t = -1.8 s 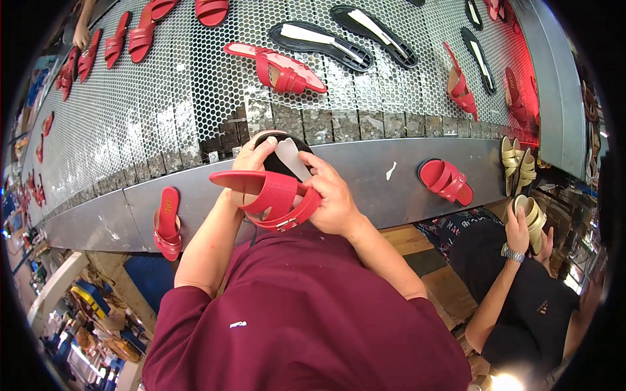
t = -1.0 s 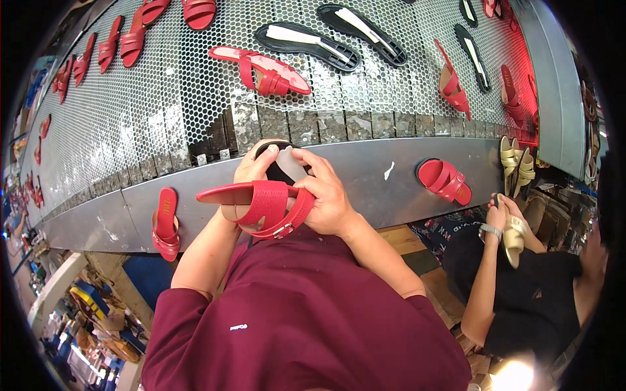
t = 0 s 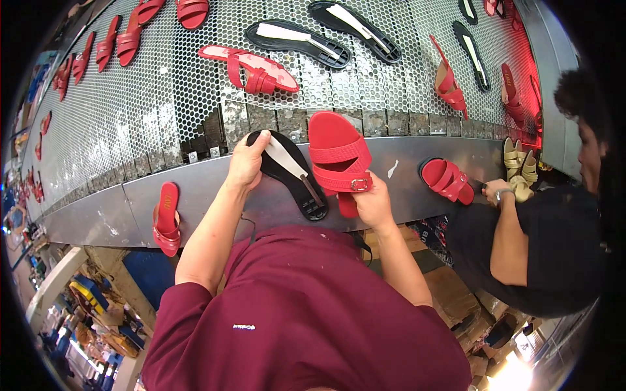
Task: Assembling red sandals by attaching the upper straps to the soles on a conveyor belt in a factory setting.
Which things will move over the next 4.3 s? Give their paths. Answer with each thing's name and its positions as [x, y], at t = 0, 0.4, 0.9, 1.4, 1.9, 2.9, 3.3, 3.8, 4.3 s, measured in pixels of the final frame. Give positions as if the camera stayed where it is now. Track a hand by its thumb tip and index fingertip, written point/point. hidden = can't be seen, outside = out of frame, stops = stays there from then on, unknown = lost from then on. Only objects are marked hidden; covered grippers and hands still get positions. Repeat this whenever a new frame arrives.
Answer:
red buckled sandal upper: [338, 161] [337, 163] [306, 173] [311, 174] [322, 173] [332, 175] [338, 173] [349, 178] [348, 177]
black sole with white strip: [289, 173] [292, 172] [280, 130] [305, 132] [314, 134] [326, 139] [332, 140] [363, 158] [363, 164]
left hand: [268, 134]/[271, 135] [277, 136]/[277, 133] [286, 130]/[291, 125] [280, 127]/[303, 119] [313, 149]/[308, 124] [329, 145]/[326, 135] [330, 148]/[326, 145] [340, 145]/[333, 155] [314, 151]/[309, 155]
right hand: [345, 183]/[342, 177] [343, 182]/[338, 177] [323, 186]/[319, 184] [325, 190]/[325, 188] [333, 189]/[332, 187] [344, 188]/[343, 188] [352, 187]/[351, 184] [366, 186]/[370, 183] [385, 179]/[384, 182]

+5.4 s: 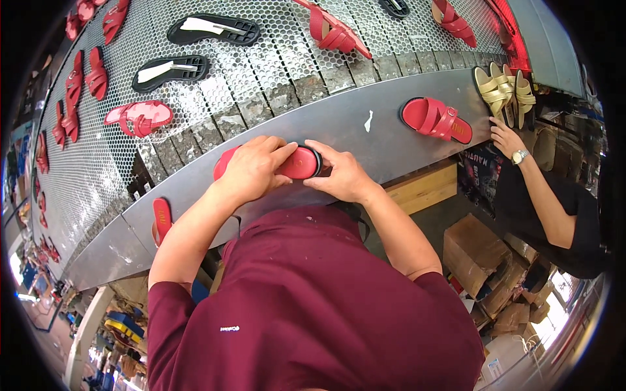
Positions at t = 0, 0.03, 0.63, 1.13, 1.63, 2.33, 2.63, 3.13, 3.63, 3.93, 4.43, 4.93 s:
red buckled sandal upper: [284, 163] [284, 163] [297, 158] [282, 166] [302, 144] [330, 144] [331, 139] [313, 114] [312, 119] [322, 120] [323, 109] [324, 105]
black sole with white strip: [316, 161] [317, 161] [330, 163] hidden hidden hidden hidden hidden hidden hidden hidden hidden
left hand: [284, 182]/[294, 146] [284, 181]/[294, 145] [299, 177]/[308, 139] [316, 146]/[311, 128] [325, 109]/[317, 106] [328, 143]/[328, 144] [330, 136]/[330, 139] [315, 114]/[320, 115] [314, 122]/[321, 119] [340, 152]/[346, 146] [352, 154]/[353, 149] [359, 151]/[359, 146]
right hand: [309, 183]/[308, 142] [310, 183]/[309, 142] [314, 175]/[319, 132] [333, 144]/[329, 118] [347, 103]/[341, 103] [344, 140]/[334, 135] [349, 135]/[342, 136] [355, 153]/[349, 164] [365, 144]/[353, 138] [370, 143]/[357, 139] [373, 140]/[362, 136] [377, 155]/[372, 127]

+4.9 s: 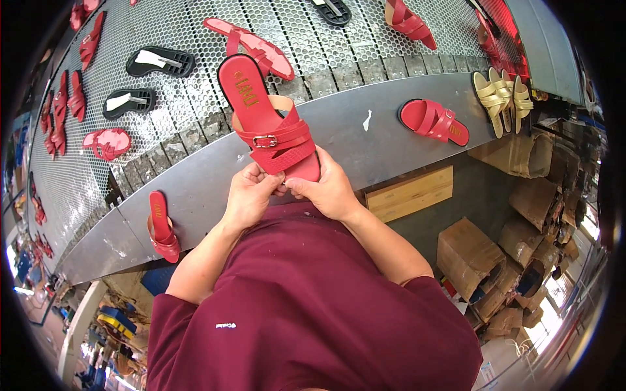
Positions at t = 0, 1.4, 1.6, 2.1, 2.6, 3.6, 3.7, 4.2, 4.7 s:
red buckled sandal upper: [268, 122] [287, 115] [302, 113] outside outside stops
red buckled sandal upper: [108, 143] [108, 143] [108, 143] [108, 143] [105, 148] [304, 147] [308, 150] [321, 142] [316, 118]
black sole with white strip: [129, 102] [129, 102] [129, 102] [129, 102] [129, 102] [142, 103] [141, 105] [129, 113] [259, 111]
left hand: [280, 173]/[282, 168] [306, 163]/[311, 160] [317, 165]/[321, 157] [148, 152]/[123, 158] [98, 153]/[94, 144] [125, 103]/[111, 111] [121, 101]/[107, 114] [88, 130]/[92, 121] [222, 98]/[232, 84]
right hand: [290, 179]/[295, 147] [321, 161]/[315, 142] [335, 156]/[329, 139] outside [285, 85]/[296, 50] [324, 164]/[319, 158] [329, 166]/[326, 160] [334, 154]/[334, 157] [332, 132]/[326, 135]

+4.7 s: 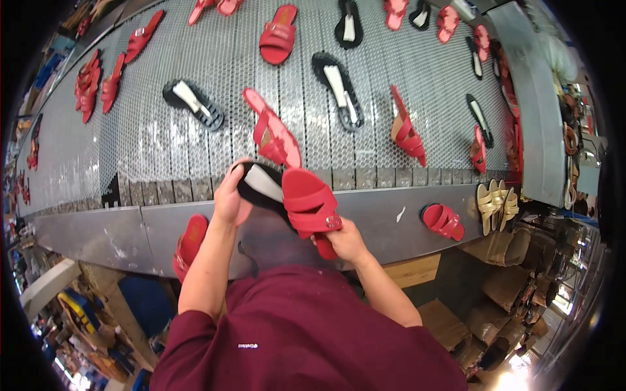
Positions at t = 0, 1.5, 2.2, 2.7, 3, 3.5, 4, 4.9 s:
red buckled sandal upper: [311, 207] [309, 207] [321, 224] [346, 221] [340, 221] [362, 221] [379, 221] [401, 214]
black sole with white strip: [266, 191] [292, 175] [324, 205] [349, 212] [366, 227] [375, 226] [386, 219] hidden
left hand: [239, 167]/[250, 157] [301, 188]/[299, 177] [301, 200]/[295, 202] [339, 232]/[344, 207] [347, 239]/[361, 214] [354, 238]/[366, 212] [366, 237]/[376, 209] [363, 208]/[362, 206]
right hand: [321, 223]/[315, 224] [318, 221]/[313, 223] [328, 228]/[330, 226] [355, 225]/[357, 225] [361, 239]/[370, 211] [366, 240]/[369, 210] [380, 221]/[381, 205] [387, 211]/[382, 213]

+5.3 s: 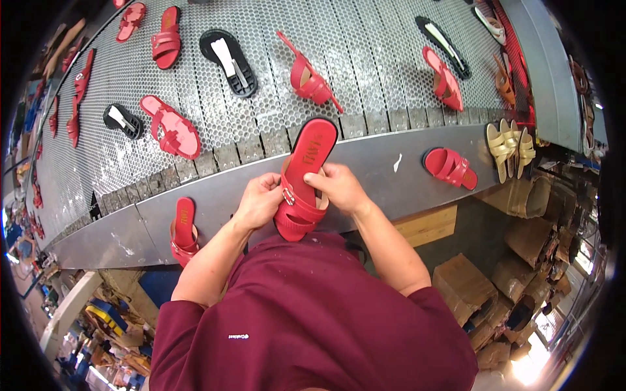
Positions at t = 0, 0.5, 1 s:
red buckled sandal upper: [304, 182] [333, 118] outside
left hand: [289, 184]/[293, 184] [257, 155]/[234, 137] [174, 149]/[172, 129]
right hand: [309, 181]/[303, 177] [351, 164]/[345, 140] [311, 90]/[330, 42]

